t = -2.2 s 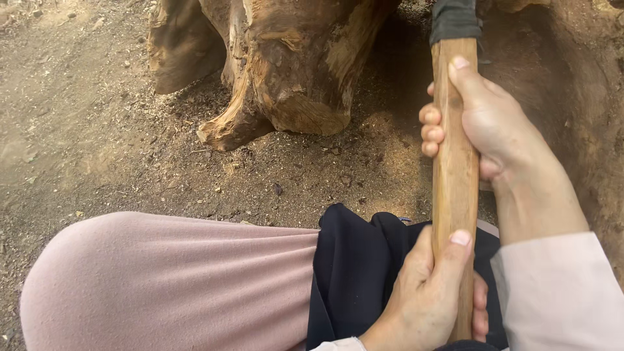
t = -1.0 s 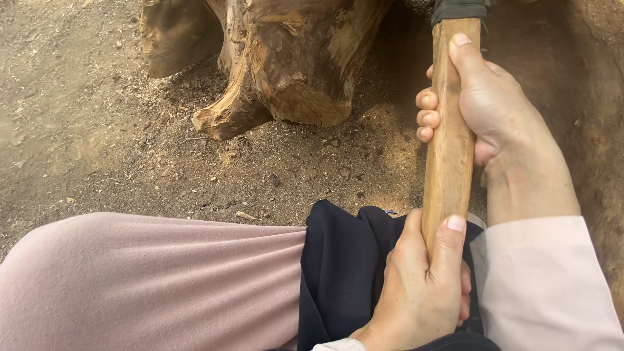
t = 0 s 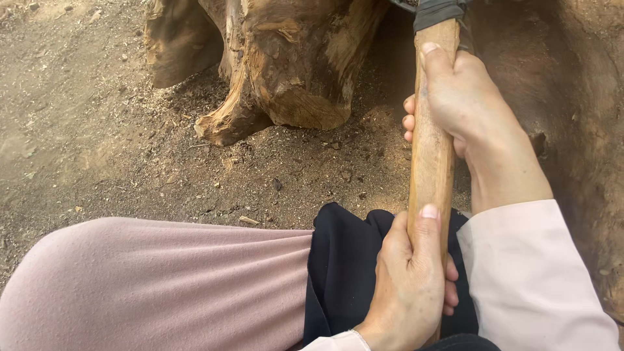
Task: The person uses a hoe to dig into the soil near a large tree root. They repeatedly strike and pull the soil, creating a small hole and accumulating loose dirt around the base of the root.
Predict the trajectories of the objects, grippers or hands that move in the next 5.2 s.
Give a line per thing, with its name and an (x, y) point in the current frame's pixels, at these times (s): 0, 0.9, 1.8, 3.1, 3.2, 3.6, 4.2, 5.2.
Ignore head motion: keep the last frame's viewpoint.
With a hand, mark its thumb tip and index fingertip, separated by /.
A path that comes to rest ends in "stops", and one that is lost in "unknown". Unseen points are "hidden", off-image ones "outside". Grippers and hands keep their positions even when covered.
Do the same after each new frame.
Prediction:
wooden-handled blade tool: (433, 146) (484, 146) (500, 148) (453, 141) (457, 166) (535, 146) (514, 151) (513, 129)
left hand: (432, 209)/(440, 233) (454, 225)/(521, 274) (478, 169)/(556, 234) (468, 170)/(491, 195) (474, 198)/(502, 217) (536, 232)/(590, 255) (536, 196)/(551, 233) (536, 185)/(530, 226)
right hand: (440, 57)/(431, 75) (489, 46)/(461, 38) (480, 33)/(482, 22) (434, 30)/(411, 35) (442, 61)/(433, 53) (508, 37)/(512, 19) (489, 48)/(501, 31) (495, 11)/outside

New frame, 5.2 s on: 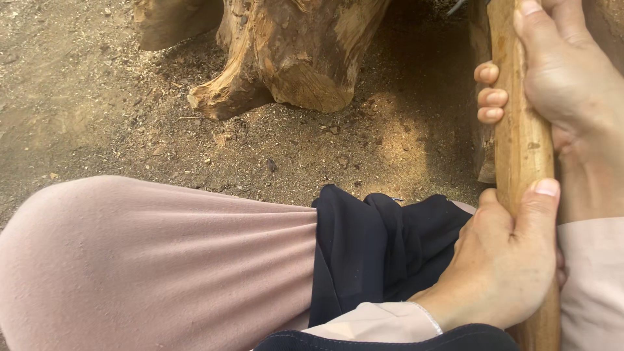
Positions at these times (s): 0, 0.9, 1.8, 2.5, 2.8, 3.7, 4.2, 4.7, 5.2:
wooden-handled blade tool: (522, 127) (532, 136) (521, 132) (508, 120) (529, 133) (560, 137) (596, 110) (591, 108) outside
left hand: (540, 184)/(523, 223) (559, 182)/(546, 222) (559, 203)/(502, 211) (543, 187)/(489, 194) (566, 208)/(511, 223) (613, 211)/(554, 228) outside/(577, 200) outside outside/(619, 246)
right hand: outside (518, 22)/(519, 13) (526, 11)/(512, 5) outside/(489, 5) (528, 25)/(520, 26) (552, 13)/(533, 1) outside/(533, 18) outside (610, 9)/(560, 28)

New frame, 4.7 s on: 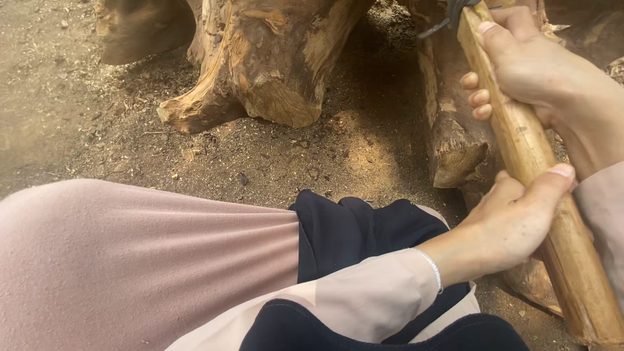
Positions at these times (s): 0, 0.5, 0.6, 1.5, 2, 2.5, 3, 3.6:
wooden-handled blade tool: (515, 122) (549, 147) (533, 132) (390, 129) (376, 140) (362, 157) (397, 165) (518, 116)
left hand: (572, 165)/(558, 201) (594, 208)/(547, 236) (575, 207)/(527, 219) (378, 215)/(401, 202) (351, 175)/(415, 209) (325, 223)/(353, 285) (369, 273)/(363, 272) (454, 323)/(435, 303)
right hand: (485, 27)/(467, 33) (521, 46)/(487, 59) (516, 34)/(474, 59) (426, 8)/(389, 38) (401, 15)/(376, 41) (386, 51)/(365, 78) (447, 96)/(397, 102) (509, 84)/(504, 95)

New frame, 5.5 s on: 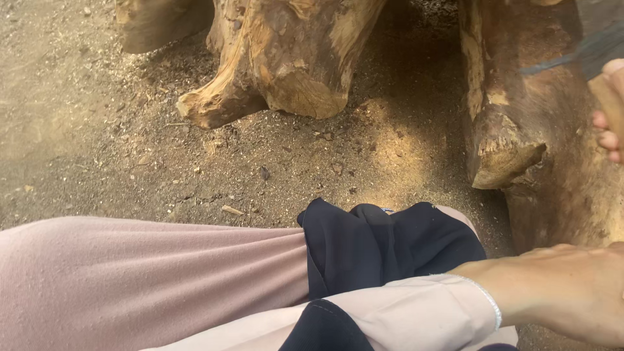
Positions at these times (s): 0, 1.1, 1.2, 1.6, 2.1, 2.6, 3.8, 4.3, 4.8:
wooden-handled blade tool: (606, 98) (593, 144) (597, 109) (598, 135) (560, 175) (519, 176) (606, 142) (601, 118) (505, 119)
left hand: outside (620, 303)/(572, 224) outside/(579, 237) (616, 300)/(557, 235) (593, 289)/(524, 233) (544, 269)/(524, 271) outside (617, 221)/(591, 224) (473, 220)/(496, 263)
right hand: (604, 85)/(602, 92) (574, 60)/(561, 77) (577, 67)/(575, 87) (574, 60)/(567, 74) (523, 53)/(516, 63) (546, 48)/(505, 68) outside unknown

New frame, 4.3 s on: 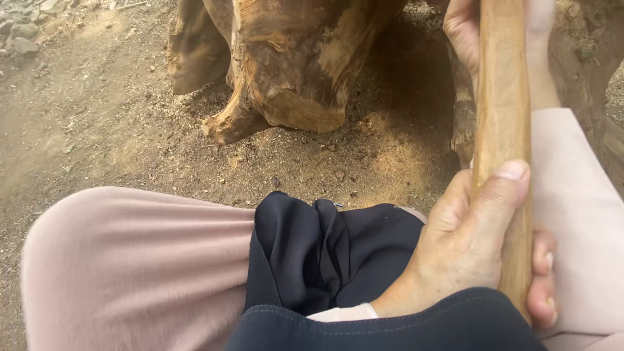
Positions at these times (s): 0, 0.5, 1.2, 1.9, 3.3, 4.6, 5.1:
wooden-handled blade tool: (504, 98) (457, 111) (469, 86) (418, 124) (425, 128) (433, 124) (432, 108)
left hand: (522, 184)/(524, 196) (429, 202)/(457, 243) (457, 154)/(466, 184) (389, 196)/(419, 244) (402, 198)/(393, 213) (397, 195)/(428, 250) (417, 169)/(434, 212)

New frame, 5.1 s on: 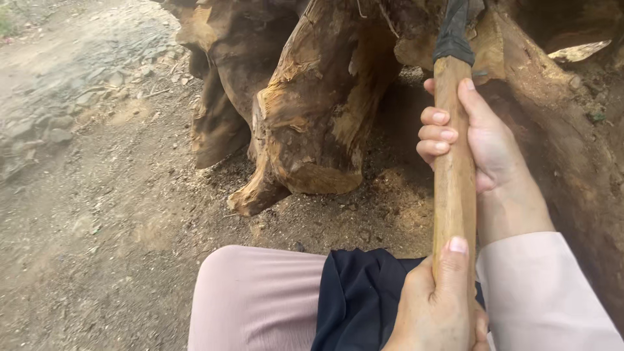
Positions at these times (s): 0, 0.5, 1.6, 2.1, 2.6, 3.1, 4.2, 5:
wooden-handled blade tool: (454, 171) (468, 168) (468, 167) (470, 170) (464, 160) (473, 164) (432, 196) (409, 183)
left hand: (452, 233)/(478, 277) (469, 236)/(485, 271) (465, 243)/(470, 261) (465, 247)/(478, 269) (452, 222)/(488, 270) (485, 223)/(483, 254) (459, 314)/(447, 286) (432, 310)/(401, 296)
right hand: (468, 77)/(431, 87) (477, 78)/(444, 92) (479, 100)/(444, 102) (480, 87)/(446, 100) (468, 62)/(441, 84) (476, 52)/(443, 75) (435, 83)/(419, 114) (434, 68)/(395, 103)

